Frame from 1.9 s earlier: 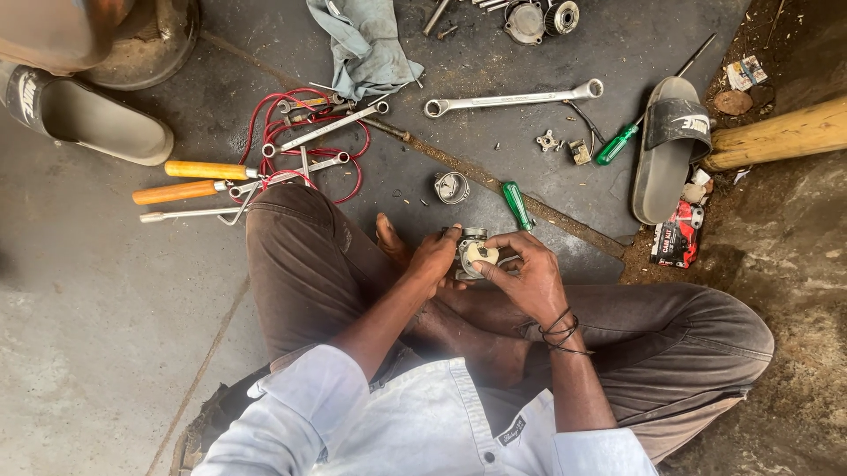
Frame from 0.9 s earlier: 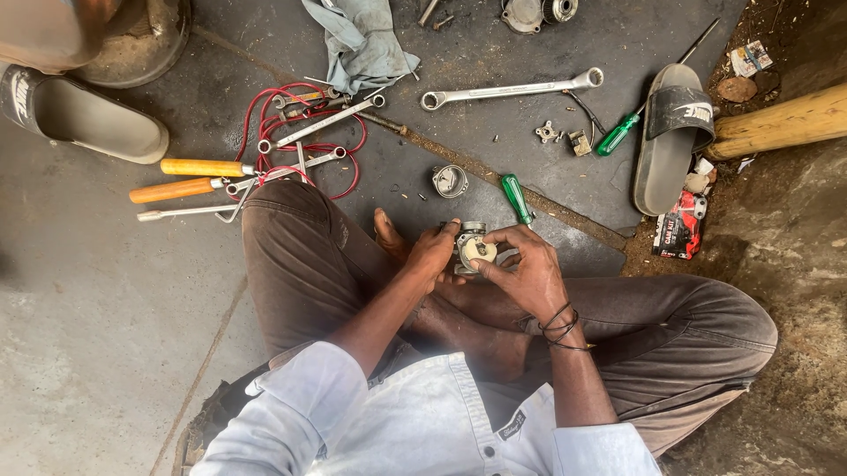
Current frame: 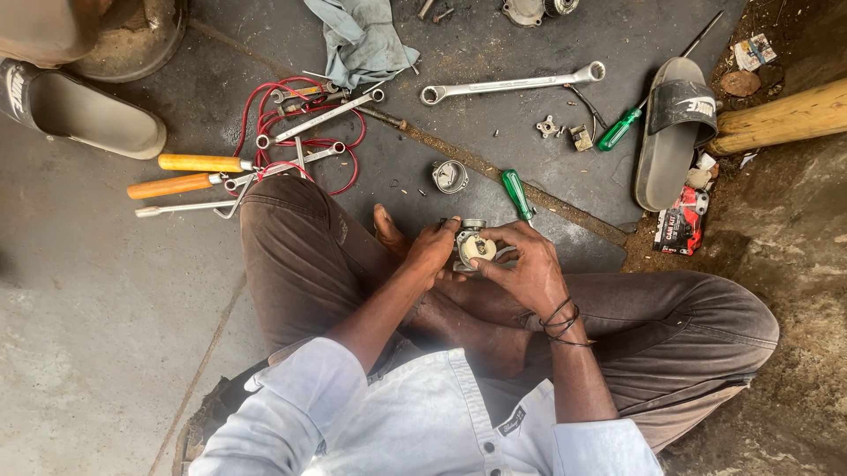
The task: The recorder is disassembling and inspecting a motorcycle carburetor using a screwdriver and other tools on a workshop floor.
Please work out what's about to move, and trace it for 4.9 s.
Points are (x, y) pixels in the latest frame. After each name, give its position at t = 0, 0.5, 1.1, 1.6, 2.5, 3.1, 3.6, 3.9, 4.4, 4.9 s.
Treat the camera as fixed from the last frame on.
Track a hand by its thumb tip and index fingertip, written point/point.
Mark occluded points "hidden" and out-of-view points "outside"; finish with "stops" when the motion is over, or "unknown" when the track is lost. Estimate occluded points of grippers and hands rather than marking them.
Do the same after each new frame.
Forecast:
right hand: (475, 264)/(480, 235) (475, 266)/(479, 237) (475, 266)/(479, 237) (475, 267)/(480, 237) (473, 267)/(480, 234) (473, 265)/(480, 231) (471, 266)/(479, 233) (472, 268)/(479, 233) (472, 268)/(480, 232) (504, 209)/(503, 200)

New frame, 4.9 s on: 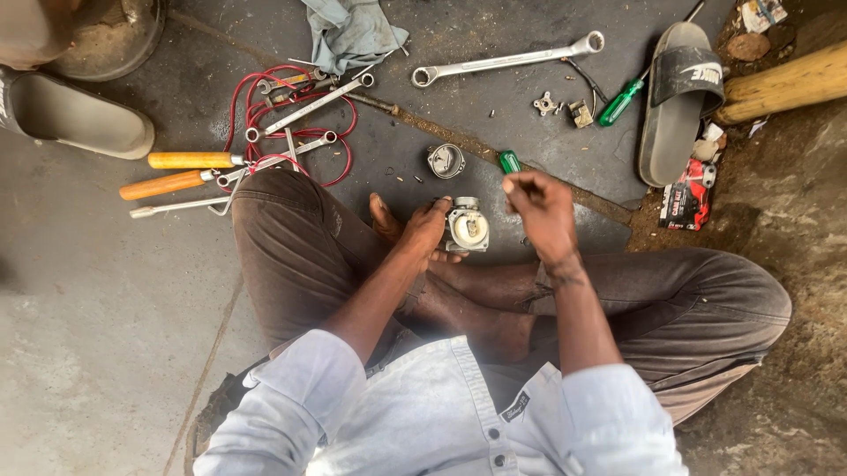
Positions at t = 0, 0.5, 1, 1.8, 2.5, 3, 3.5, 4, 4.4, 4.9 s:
small metal float pin: hidden hidden hidden hidden (499, 180) (491, 203) stops
left hand: (446, 199)/(450, 209) (433, 194)/(443, 203) (436, 193)/(442, 204) (436, 192)/(445, 202) (435, 187)/(453, 204) (448, 184)/(464, 195) (465, 188)/(474, 196) (474, 195)/(463, 192) (475, 194)/(466, 194) (478, 194)/(476, 207)
right hand: (504, 191)/(503, 181) (465, 185)/(452, 160) (460, 184)/(453, 162) (460, 180)/(450, 171) (505, 184)/(503, 180) (502, 210)/(498, 199) stops

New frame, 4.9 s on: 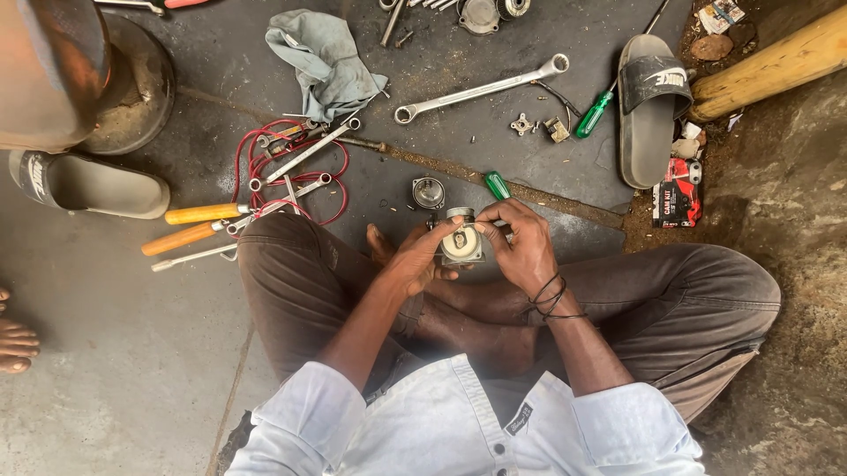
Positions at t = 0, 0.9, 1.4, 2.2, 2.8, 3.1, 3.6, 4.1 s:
metal carburetor body: (461, 238) (461, 241) (462, 239) (462, 244) (464, 247) (466, 245) (464, 249) (463, 255)
left hand: (458, 216)/(463, 228) (458, 219)/(449, 231) (456, 221)/(466, 228) (457, 223)/(468, 234) (462, 225)/(464, 235) (460, 225)/(463, 237) (456, 230)/(461, 236) (457, 233)/(459, 243)
right hand: (477, 225)/(480, 219) (474, 229)/(476, 227) (475, 226)/(476, 223) (479, 231)/(476, 230) (475, 233)/(473, 234) (477, 234)/(475, 234) (476, 234)/(474, 237) (472, 237)/(474, 242)

